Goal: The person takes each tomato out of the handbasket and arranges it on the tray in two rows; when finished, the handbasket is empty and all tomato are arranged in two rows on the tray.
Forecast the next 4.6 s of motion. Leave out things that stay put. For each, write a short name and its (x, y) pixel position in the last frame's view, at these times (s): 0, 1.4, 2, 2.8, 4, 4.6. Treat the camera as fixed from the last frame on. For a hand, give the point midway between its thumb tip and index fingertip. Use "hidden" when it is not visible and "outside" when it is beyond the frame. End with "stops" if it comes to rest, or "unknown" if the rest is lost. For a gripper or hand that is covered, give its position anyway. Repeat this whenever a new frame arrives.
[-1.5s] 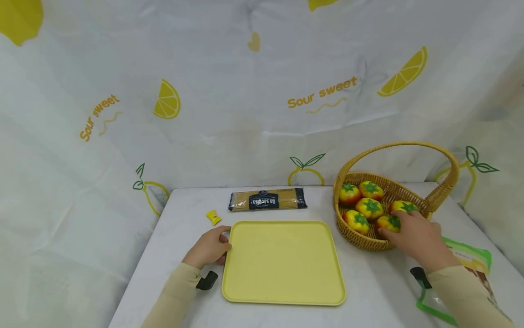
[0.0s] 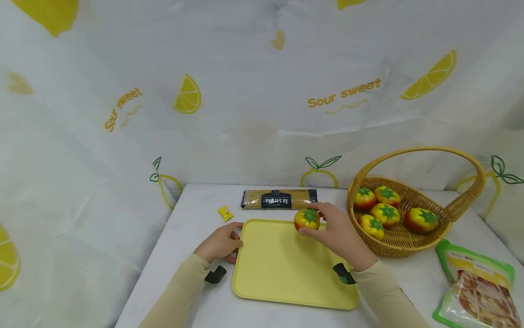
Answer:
yellow-red tomato: (307, 220) (259, 234) stops
right hand: (309, 219) (260, 233) (261, 233) (335, 219) (426, 217) (425, 217)

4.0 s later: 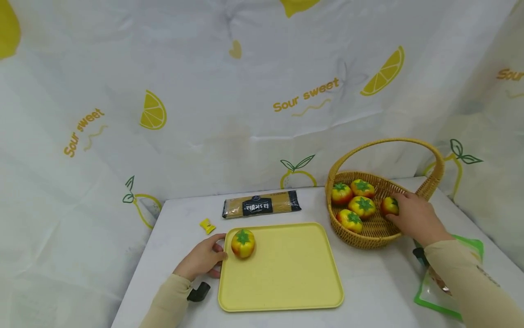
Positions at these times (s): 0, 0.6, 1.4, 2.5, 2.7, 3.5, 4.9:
yellow-red tomato: (392, 206) (391, 206) (348, 209) (276, 236) (275, 238) stops
right hand: (400, 206) (398, 206) (348, 211) (278, 236) (277, 239) (275, 241) (279, 237)

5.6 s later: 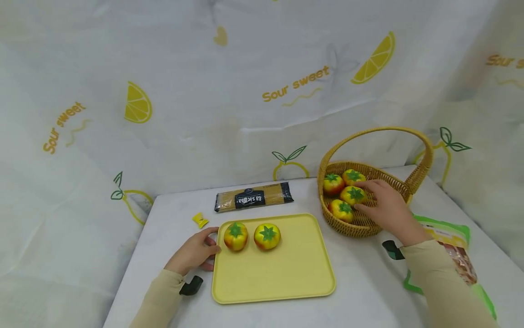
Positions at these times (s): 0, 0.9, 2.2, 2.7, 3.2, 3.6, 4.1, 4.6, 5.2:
yellow-red tomato: (354, 196) (353, 197) (354, 195) (321, 210) (305, 223) (300, 230) (299, 230) stops
right hand: (362, 197) (360, 199) (362, 196) (328, 211) (312, 224) (306, 229) (306, 230) (307, 230) (318, 217)

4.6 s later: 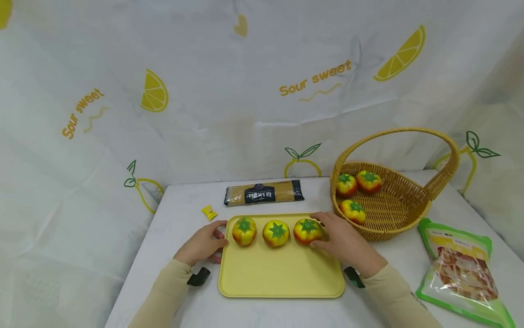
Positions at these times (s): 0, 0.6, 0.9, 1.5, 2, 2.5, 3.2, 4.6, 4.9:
yellow-red tomato: (353, 211) (353, 211) (353, 211) (354, 209) (354, 209) (357, 204) (280, 237) (244, 268) (244, 267)
right hand: (317, 230) (329, 218) (354, 205) (359, 208) (359, 209) (364, 202) (286, 238) (245, 267) (246, 267)

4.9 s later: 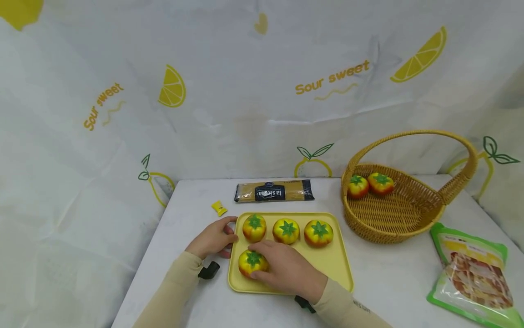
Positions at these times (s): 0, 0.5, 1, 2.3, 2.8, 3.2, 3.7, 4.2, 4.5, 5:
yellow-red tomato: (381, 184) (381, 184) (381, 184) (381, 184) (381, 183) (380, 183) (385, 184) (379, 194) (361, 203) (318, 231)
right hand: (255, 263) (255, 264) (259, 261) (393, 181) (390, 181) (390, 183) (394, 184) (385, 196) (367, 206) (324, 234)

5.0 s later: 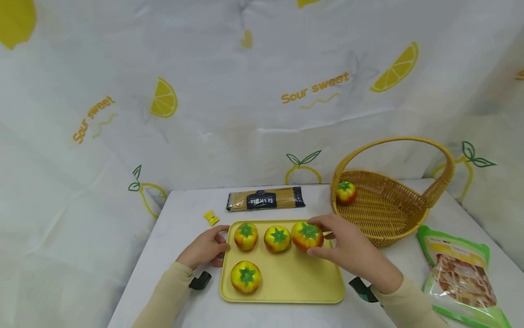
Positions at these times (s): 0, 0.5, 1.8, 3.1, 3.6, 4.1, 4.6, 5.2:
yellow-red tomato: (307, 236) (288, 259) (281, 270) stops
right hand: (313, 238) (294, 263) (287, 274) (289, 270) (293, 264) (339, 215) (357, 191) (348, 189)

